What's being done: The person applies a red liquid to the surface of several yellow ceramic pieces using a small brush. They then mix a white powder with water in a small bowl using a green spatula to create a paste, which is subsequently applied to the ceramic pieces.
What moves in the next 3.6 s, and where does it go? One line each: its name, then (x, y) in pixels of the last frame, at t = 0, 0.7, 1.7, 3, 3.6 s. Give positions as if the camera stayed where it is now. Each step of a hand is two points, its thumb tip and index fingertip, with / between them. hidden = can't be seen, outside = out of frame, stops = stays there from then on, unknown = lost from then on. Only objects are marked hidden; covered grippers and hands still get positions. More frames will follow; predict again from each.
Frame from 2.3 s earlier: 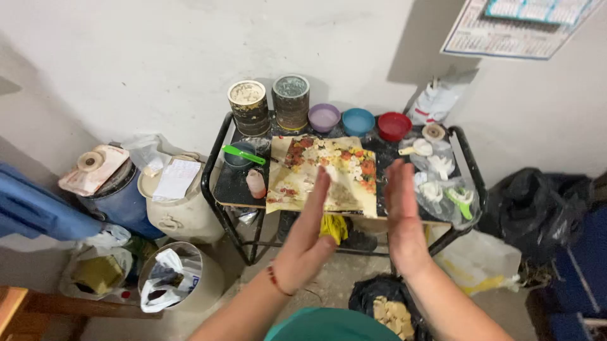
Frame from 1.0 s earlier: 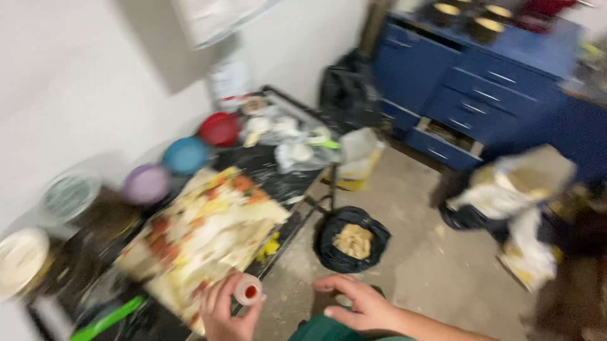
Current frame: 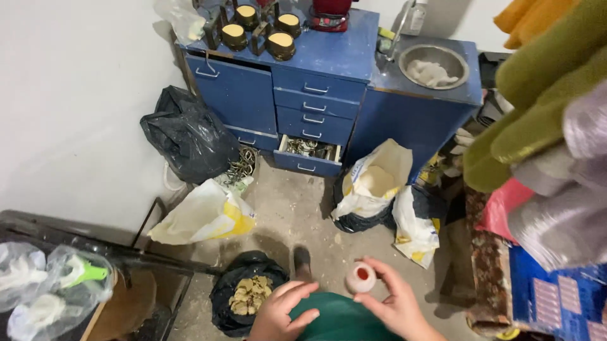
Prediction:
small translucent squeeze bottle of red liquid: (360, 278) (308, 34) (284, 2) outside outside
left hand: (315, 309)/(316, 285) (249, 162)/(253, 153) (242, 128)/(241, 127) (237, 111)/(237, 111) (235, 104)/(234, 98)
right hand: (355, 300)/(364, 260) (309, 56)/(317, 33) (294, 19)/(286, 1) (293, 9)/outside (290, 9)/outside

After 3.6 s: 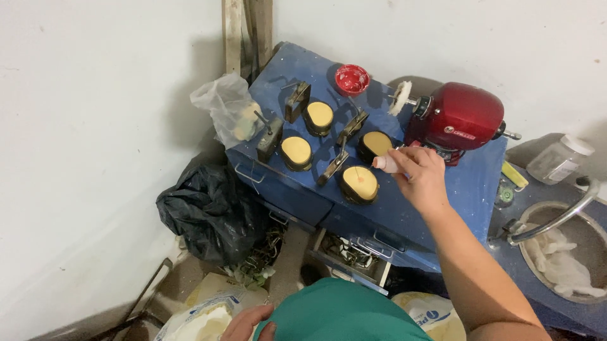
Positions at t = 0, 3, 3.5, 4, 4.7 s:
small translucent squeeze bottle of red liquid: (387, 164) (343, 72) (346, 57) (313, 106) (310, 108)
right hand: (391, 166)/(390, 151) (352, 85)/(345, 59) (342, 76)/(350, 41) (325, 109)/(308, 93) (321, 105)/(305, 94)

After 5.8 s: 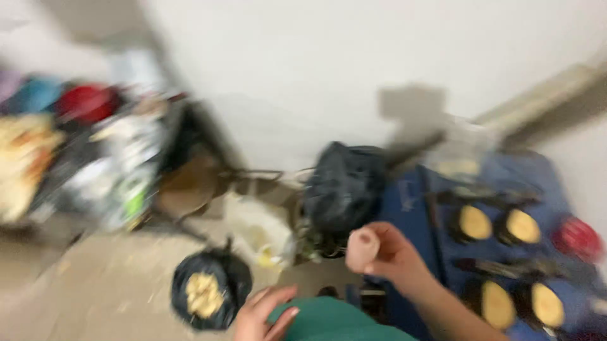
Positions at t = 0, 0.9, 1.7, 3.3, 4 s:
small translucent squeeze bottle of red liquid: (361, 249) outside outside hidden hidden
left hand: (296, 307)/(296, 291) outside outside outside outside
right hand: (365, 270)/(367, 235) outside outside outside outside

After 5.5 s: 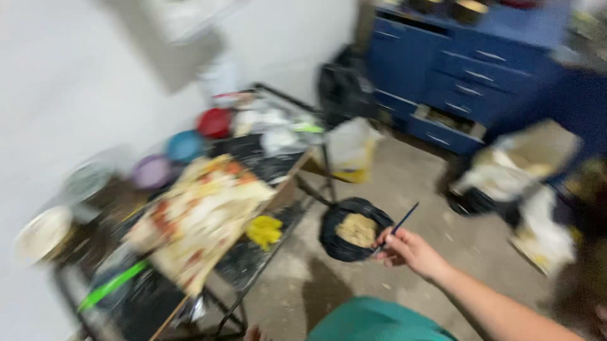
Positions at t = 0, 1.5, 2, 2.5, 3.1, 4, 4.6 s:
small dark blue paintbrush: (396, 228) (552, 65) outside outside outside outside outside
left hand: (278, 320)/(260, 311) (451, 93)/(451, 91) (471, 37)/(467, 38) (481, 13)/(480, 14) (469, 1)/(469, 4) (457, 0)/(457, 2) outside
right hand: (387, 236)/(380, 244) (551, 59)/(534, 62) outside outside outside outside outside

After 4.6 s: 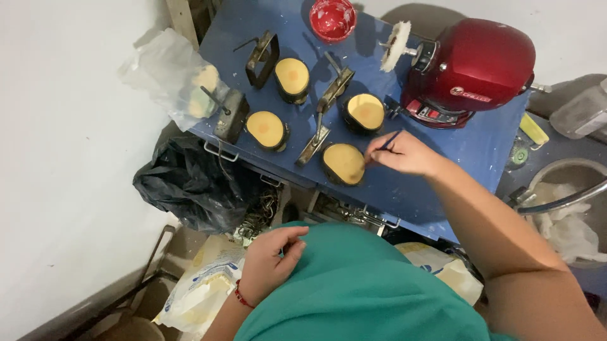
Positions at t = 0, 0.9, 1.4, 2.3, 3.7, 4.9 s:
small dark blue paintbrush: (379, 151) (405, 106) (401, 100) (389, 97) (381, 60) (305, 46)
left hand: (302, 244)/(307, 231) (291, 241)/(296, 227) (287, 243)/(292, 229) (287, 245)/(292, 231) (283, 246)/(290, 232) (254, 251)/(257, 238)
right hand: (373, 154)/(367, 164) (404, 107)/(393, 110) (398, 102)/(388, 104) (385, 98)/(375, 104) (375, 61)/(368, 60) (307, 38)/(301, 53)

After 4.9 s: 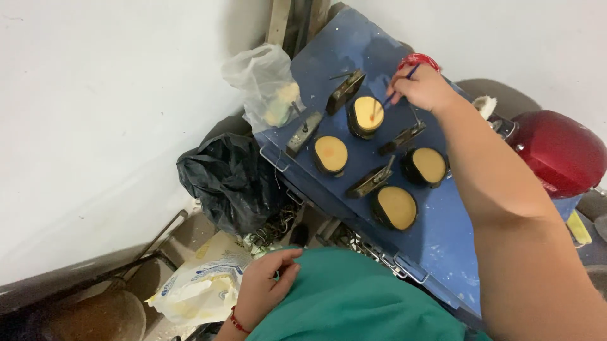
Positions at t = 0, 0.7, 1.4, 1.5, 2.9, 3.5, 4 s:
small dark blue paintbrush: (395, 91) (391, 90) (395, 90) (393, 99) (352, 143) (351, 144) (358, 140)
left hand: (296, 265)/(301, 252) (297, 267)/(302, 255) (297, 273)/(302, 258) (297, 274)/(302, 260) (302, 275)/(306, 260) (310, 282)/(314, 267) (329, 319)/(330, 302)
right hand: (399, 85)/(388, 95) (387, 89)/(379, 101) (402, 88)/(387, 93) (398, 97)/(381, 100) (349, 144)/(341, 154) (351, 145)/(345, 156) (358, 140)/(348, 147)

